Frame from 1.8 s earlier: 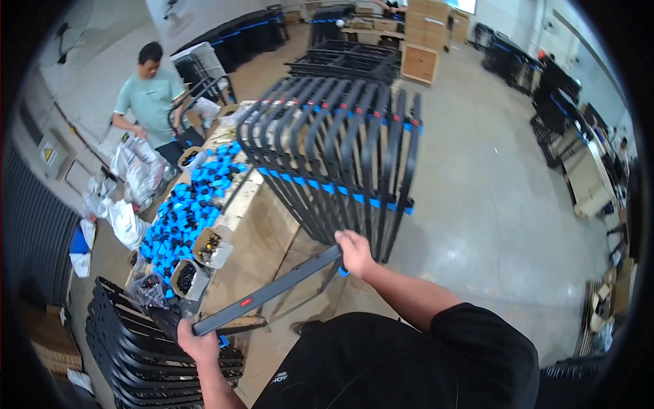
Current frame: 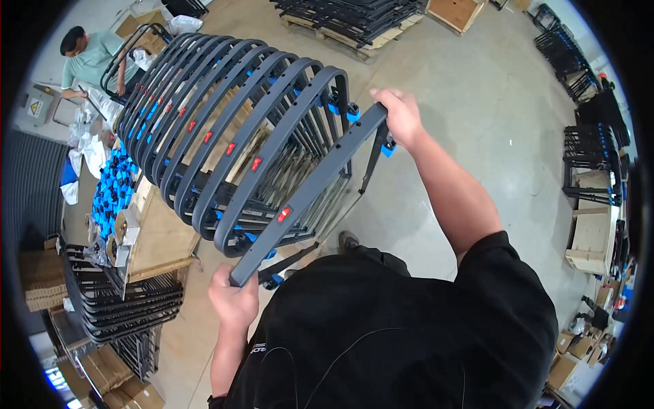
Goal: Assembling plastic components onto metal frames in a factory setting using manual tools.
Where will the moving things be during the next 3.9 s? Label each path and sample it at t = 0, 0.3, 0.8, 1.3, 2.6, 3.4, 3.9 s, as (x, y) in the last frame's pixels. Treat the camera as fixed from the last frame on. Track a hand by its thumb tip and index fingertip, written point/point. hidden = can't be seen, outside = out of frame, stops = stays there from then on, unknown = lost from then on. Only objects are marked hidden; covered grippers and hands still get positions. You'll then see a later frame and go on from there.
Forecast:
black metal frame with red switch: (310, 188) (315, 167) (296, 165) (287, 216) stops
black U-shaped metal frame: (79, 322) (79, 322) (79, 322) (79, 322) (79, 322) (76, 318) (81, 339)
left hand: (248, 273)/(238, 281) (269, 252)/(260, 259) (254, 264)/(234, 255) (257, 326)/(258, 331) (156, 360)/(159, 362) (84, 327)/(91, 328) (92, 348)/(97, 352)
right hand: (374, 93)/(375, 107) (358, 75)/(355, 86) (342, 74)/(343, 83) (396, 212)/(399, 206) (186, 236)/(188, 231) (192, 282)/(200, 276) (155, 293)/(162, 286)

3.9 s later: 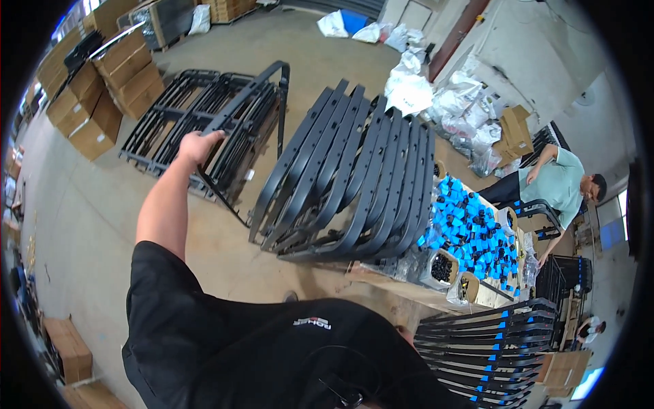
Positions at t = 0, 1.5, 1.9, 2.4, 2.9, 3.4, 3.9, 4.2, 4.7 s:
black U-shaped metal frame: (235, 105) (279, 356) (348, 406) (470, 358) (486, 304) (482, 280) (487, 284) (485, 284) (476, 284)
left hand: (215, 138)/(199, 142) outside outside (402, 348)/(397, 355) (445, 275)/(437, 282) (449, 254)/(440, 263) (452, 262)/(445, 268) (451, 261)/(446, 267) (445, 258)/(439, 263)
right hand: (390, 327)/(393, 328) (354, 359)/(362, 346) (396, 372)/(403, 364) (496, 354)/(504, 349) (500, 312)/(504, 307) (493, 301)/(499, 299) (464, 311)/(464, 309) (467, 288)/(463, 284) (456, 283)/(452, 278)

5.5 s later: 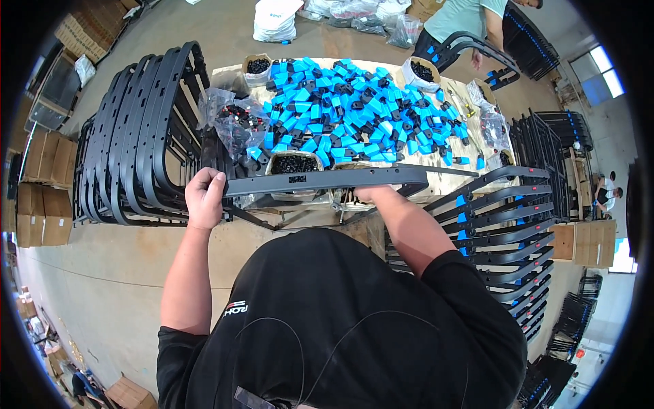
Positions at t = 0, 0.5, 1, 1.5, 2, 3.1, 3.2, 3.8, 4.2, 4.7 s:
handful of black bolts and nuts: hidden hidden hidden hidden hidden (387, 240) (391, 243) (396, 255) (387, 248) (377, 227)
left hand: (221, 175)/(220, 184) (224, 174)/(223, 182) (221, 174)/(221, 184) (220, 174)/(220, 184) (220, 174)/(220, 184) (297, 186)/(292, 172) (298, 182)/(290, 168) (295, 180)/(294, 176) (296, 172)/(295, 170) (344, 210)/(341, 200)
right hand: (353, 182)/(348, 175) (350, 182)/(348, 176) (348, 180)/(346, 173) (347, 178)/(348, 171) (360, 181)/(356, 174) (388, 226)/(383, 227) (392, 230)/(389, 232) (398, 244)/(396, 246) (389, 233)/(386, 235) (377, 212)/(372, 222)

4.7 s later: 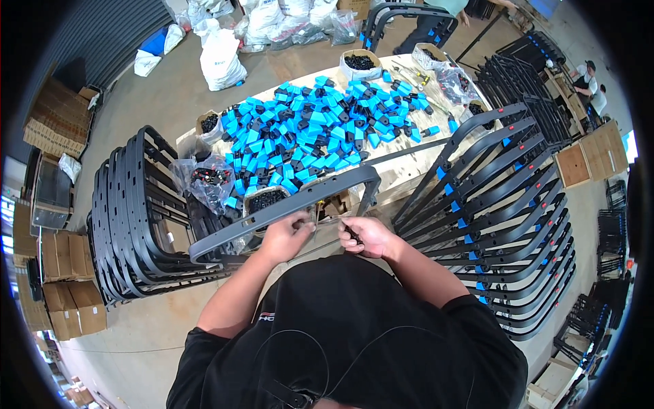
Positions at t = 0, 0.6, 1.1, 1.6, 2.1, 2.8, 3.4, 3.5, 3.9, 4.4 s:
blue and black plastic fitting: hidden hidden hidden hidden (363, 135) (368, 236) (268, 226) (269, 226) (272, 229) (366, 227)
blue and black plastic fitting: hidden hidden hidden hidden hidden (361, 211) (276, 218) hidden hidden hidden
handful of black bolts and nuts: (352, 233) hidden hidden hidden hidden (372, 241) (370, 269) (372, 267) (382, 262) (385, 232)
left hand: (312, 229)/(308, 220) (283, 254)/(280, 251) (269, 300)/(272, 300) (278, 291)/(279, 292) (282, 282)/(282, 284) (364, 249)/(377, 210) (276, 205)/(271, 204) (260, 204)/(258, 205) (285, 228)/(280, 228) (370, 232)/(362, 231)
right hand: (346, 219)/(345, 230) (367, 147)/(369, 156) (345, 129)/(358, 133) (342, 127)/(357, 134) (357, 136)/(363, 142) (363, 199)/(348, 211) (365, 251)/(360, 267) (363, 252)/(360, 268) (380, 250)/(374, 246) (380, 233)/(378, 229)

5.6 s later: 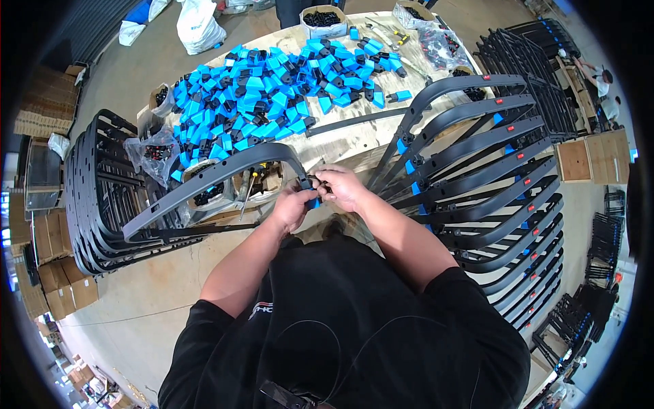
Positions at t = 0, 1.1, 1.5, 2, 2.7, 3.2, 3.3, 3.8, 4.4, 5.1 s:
blue and black plastic fitting: (310, 195) (306, 187) (304, 182) stops
handful of black bolts and nuts: (325, 187) (323, 187) (326, 199) (311, 200) (300, 200) (293, 199) (294, 199) hidden hidden hidden
left hand: (316, 192)/(316, 184) (310, 195)/(313, 189) (300, 200)/(296, 194) (310, 219)/(309, 209) (297, 196)/(294, 194) (294, 184)/(298, 187) (294, 183)/(299, 186) (294, 178)/(296, 189) (295, 182)/(298, 184) (293, 175)/(295, 190)
right hand: (319, 174)/(314, 175) (313, 172)/(314, 178) (323, 169)/(312, 192) (311, 171)/(288, 190) (315, 179)/(318, 191) (309, 181)/(317, 179) stops

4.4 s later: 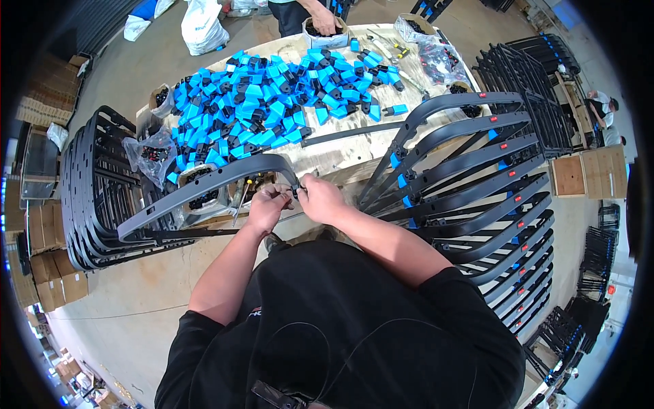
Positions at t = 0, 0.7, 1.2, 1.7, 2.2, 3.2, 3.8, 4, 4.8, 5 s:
blue and black plastic fitting: hidden hidden hidden hidden hidden hidden (186, 264) (180, 269) (181, 255) (177, 253)
left hand: (288, 192)/(291, 193) (287, 184)/(288, 199) (279, 189)/(281, 194) (284, 185)/(286, 199) (287, 185)/(289, 199) (202, 181)/(194, 177) (173, 273)/(169, 261) (168, 267)/(165, 258) (161, 247)/(162, 247) (161, 243)/(163, 245)
right hand: (301, 192)/(308, 188) (301, 192)/(308, 189) (300, 192)/(307, 188) (300, 191)/(307, 187) (301, 192)/(308, 188) (313, 237)/(307, 237) (179, 247)/(180, 256) (172, 256)/(169, 259) (173, 256)/(176, 249) (172, 255)/(172, 247)

